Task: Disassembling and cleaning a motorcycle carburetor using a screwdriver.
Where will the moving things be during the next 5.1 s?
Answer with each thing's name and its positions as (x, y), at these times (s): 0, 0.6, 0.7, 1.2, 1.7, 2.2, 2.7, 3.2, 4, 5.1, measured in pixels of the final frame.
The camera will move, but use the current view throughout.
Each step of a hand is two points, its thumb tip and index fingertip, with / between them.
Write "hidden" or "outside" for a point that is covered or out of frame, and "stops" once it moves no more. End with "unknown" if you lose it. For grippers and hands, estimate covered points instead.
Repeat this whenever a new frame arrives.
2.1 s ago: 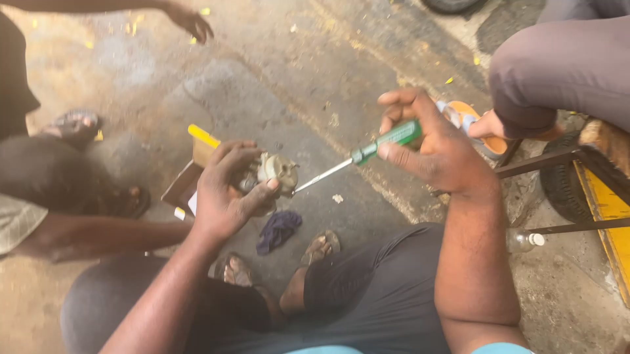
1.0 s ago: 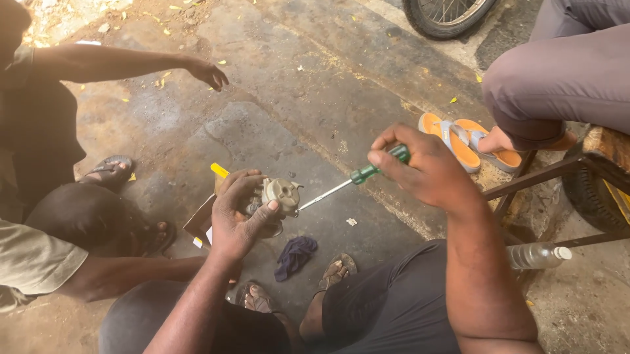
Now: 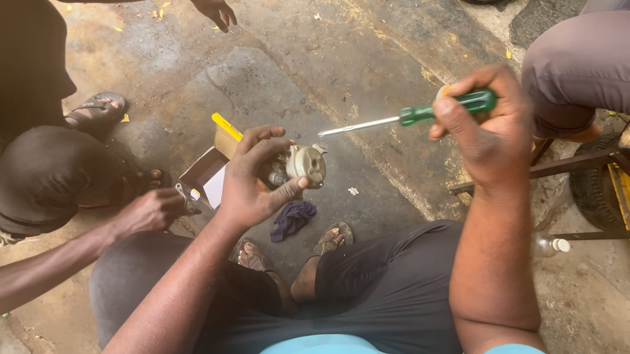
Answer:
green-handled screwdriver: (409, 117) (386, 129) (387, 128) (384, 132) (383, 131) (385, 132) (385, 136) (383, 136) (385, 134) (338, 161)
metal carburetor body: (285, 169) (286, 175) (286, 175) (288, 177) (289, 176) (290, 178) (289, 177) (289, 178) (290, 177) (295, 186)
metal carburetor top cap: (309, 165) (314, 172) (314, 173) (315, 175) (315, 174) (317, 176) (317, 175) (316, 176) (317, 175) (316, 182)
left hand: (309, 186)/(289, 145) (314, 192)/(296, 148) (315, 194)/(298, 148) (316, 196)/(299, 153) (314, 195)/(299, 153) (316, 197)/(299, 154) (315, 196)/(298, 152) (318, 196)/(303, 152) (317, 196)/(302, 152) (318, 199)/(305, 160)
right hand: (441, 101)/(454, 101) (412, 112)/(425, 103) (415, 106)/(426, 99) (424, 121)/(425, 116) (405, 126)/(419, 80) (407, 134)/(426, 68) (410, 134)/(421, 79) (408, 120)/(419, 95) (406, 128)/(418, 95) (312, 169)/(317, 165)

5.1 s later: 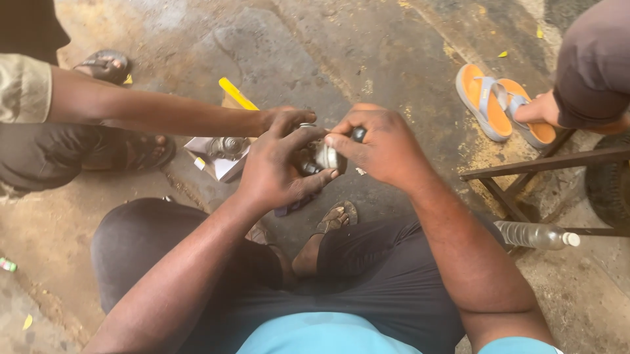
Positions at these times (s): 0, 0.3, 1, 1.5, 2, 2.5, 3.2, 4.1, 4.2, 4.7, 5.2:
green-handled screwdriver: (358, 135) (366, 129) (352, 120) (362, 157) (430, 111) (420, 111) hidden hidden hidden (326, 183) (339, 182)
metal carburetor body: (310, 159) (311, 156) (308, 141) (313, 143) (303, 141) (315, 150) (302, 155) (278, 118) (258, 109) (254, 114) (258, 109)
metal carburetor top cap: (333, 156) (336, 154) hidden hidden (329, 120) hidden hidden hidden hidden (285, 146) (303, 149)
long coil spring: hidden hidden (320, 100) (348, 125) (350, 123) (379, 108) hidden (316, 161) (310, 156) (329, 157) (329, 157)
diaphragm slide with needle: hidden hidden (319, 134) (324, 140) (313, 139) (321, 149) (305, 149) (277, 115) (257, 107) (253, 110) (257, 106)
left hand: (334, 174)/(323, 132) (335, 176)/(325, 133) (321, 152)/(306, 117) (322, 156)/(306, 122) (308, 153)/(291, 122) (318, 160)/(306, 129) (288, 132)/(290, 135) (251, 85)/(256, 107) (222, 81)/(239, 101) (214, 84)/(231, 98) (219, 81)/(237, 98)
right hand: (330, 142)/(335, 138) (334, 139)/(340, 137) (328, 109)/(332, 113) (332, 120)/(328, 114) (393, 115)/(393, 99) (381, 119)/(376, 105) (339, 151)/(349, 153) (324, 174)/(326, 172) (314, 171)/(313, 169) (287, 172)/(285, 164) (309, 181)/(309, 179)

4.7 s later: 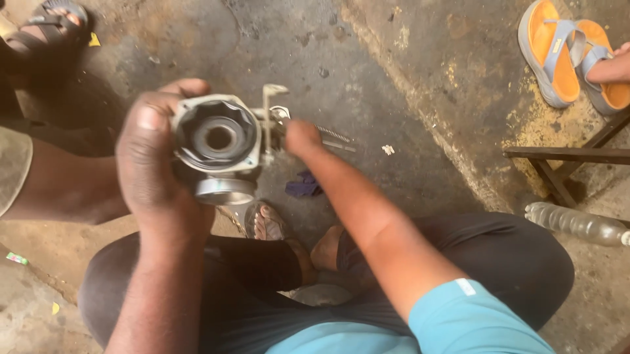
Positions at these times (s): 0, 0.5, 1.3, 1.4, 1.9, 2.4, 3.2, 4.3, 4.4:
green-handled screwdriver: (333, 146) (348, 142) hidden hidden hidden hidden (427, 150) (435, 232) (446, 220)
metal carburetor body: (220, 142) (226, 133) (215, 143) (212, 144) (243, 127) (275, 144) (298, 198) (310, 197) (312, 199)
metal carburetor top cap: (281, 116) (297, 126) (324, 142) stops
diaphragm slide with needle: (219, 136) (224, 129) (197, 143) (194, 144) (232, 126) (272, 138) (301, 196) (363, 219) (373, 204)
left hand: (139, 118)/(183, 113) (149, 111)/(192, 113) (160, 123)/(211, 141) (151, 125)/(210, 142) (165, 118)/(217, 118) (219, 115)/(241, 116) (278, 172)/(279, 164) (299, 166)/(293, 159) (304, 170)/(297, 162)
right hand: (286, 135)/(284, 124) (312, 142)/(312, 139) (444, 104)/(449, 102) (440, 110)/(446, 108) (433, 117)/(439, 117) (357, 115)/(356, 116) (369, 162)/(377, 143) (394, 224)/(397, 224) (404, 213)/(410, 213)

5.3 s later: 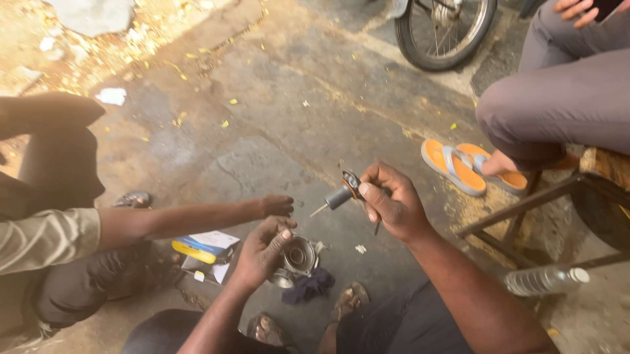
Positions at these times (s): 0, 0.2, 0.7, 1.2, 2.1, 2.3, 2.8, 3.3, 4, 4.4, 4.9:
green-handled screwdriver: (378, 218) (379, 218) (375, 221) (367, 221) (357, 237) (362, 233) (362, 214) (344, 238) (327, 247) (326, 251) (324, 252)
metal carburetor body: (297, 259) (295, 252) (290, 246) (287, 244) (287, 253) (290, 251) (289, 239) stops
diaphragm slide with needle: (344, 194) (346, 190) (342, 194) (341, 192) (327, 211) (325, 211) (323, 206) (309, 223) (297, 231) (293, 239) (295, 239)
left hand: (290, 233)/(289, 235) (285, 228)/(290, 229) (275, 220)/(286, 220) (273, 223)/(276, 229) (267, 233)/(278, 235) (272, 228)/(281, 234) (268, 216)/(280, 222) (274, 219)/(276, 223) (278, 219)/(276, 224) (281, 224)/(276, 226) (283, 228)/(277, 228)
right hand: (365, 188)/(366, 191) (368, 182)/(367, 186) (362, 182)/(362, 188) (362, 187)/(363, 186) (350, 201)/(349, 202) (346, 199)/(346, 202) (333, 217)/(337, 203) (317, 235)/(319, 224) (303, 253)/(300, 238) (298, 261)/(295, 242) (299, 255)/(295, 243)

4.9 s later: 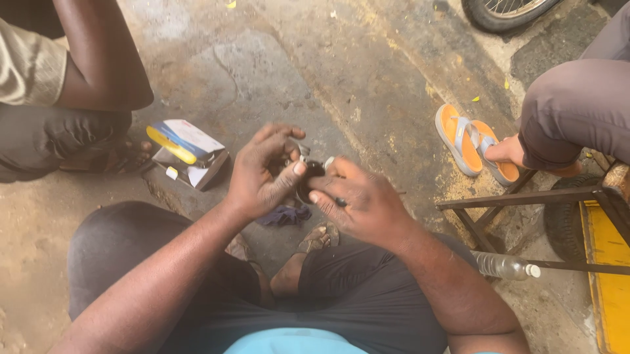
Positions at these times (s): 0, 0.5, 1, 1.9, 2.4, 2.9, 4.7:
green-handled screwdriver: (342, 203) (338, 199) (333, 194) (342, 193) (400, 170) hidden (374, 252)
metal carburetor body: (304, 178) (305, 180) (301, 176) (290, 169) (286, 163) (281, 156) (276, 150)
diaphragm slide with needle: (313, 179) (348, 184) (392, 183) hidden (394, 145) (347, 171) (330, 210)
dark blue rag: (285, 214) (285, 214) (285, 214) (285, 214) (285, 214) (285, 214) (298, 230)
left hand: (305, 164)/(293, 160) (305, 165)/(296, 162) (303, 161)/(296, 161) (294, 150)/(288, 152) (273, 136)/(271, 141) (264, 130)/(266, 140) (259, 123)/(264, 133)
right hand: (313, 198)/(311, 183) (315, 200)/(315, 190) (311, 196)/(312, 187) (314, 196)/(322, 189) (375, 150)/(388, 147) (331, 168)/(331, 162) (263, 251)/(270, 250)

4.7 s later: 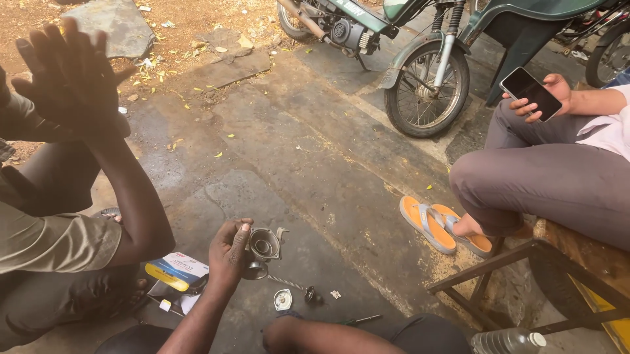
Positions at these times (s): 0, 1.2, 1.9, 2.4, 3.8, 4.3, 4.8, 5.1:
metal carburetor body: (262, 247) (264, 255) (276, 270) (276, 276) (280, 245) (261, 241) (268, 240) (264, 247)
dark blue rag: (287, 316) (371, 224) (341, 256) (287, 316) (287, 291) (280, 253) (299, 244) (300, 243)
left hand: (246, 227)/(251, 234) (255, 232)/(260, 232) (271, 241)/(272, 247) (283, 244)/(280, 247) (273, 236)/(257, 226) (247, 226)/(246, 227) (251, 226)/(258, 223) (246, 227)/(265, 229)
right hand: outside (354, 229)/(365, 234) (334, 245)/(339, 241) (286, 295)/(293, 275) (306, 248)/(305, 242) (285, 259)/(280, 248) (287, 246)/(284, 244) (276, 257)/(276, 249)

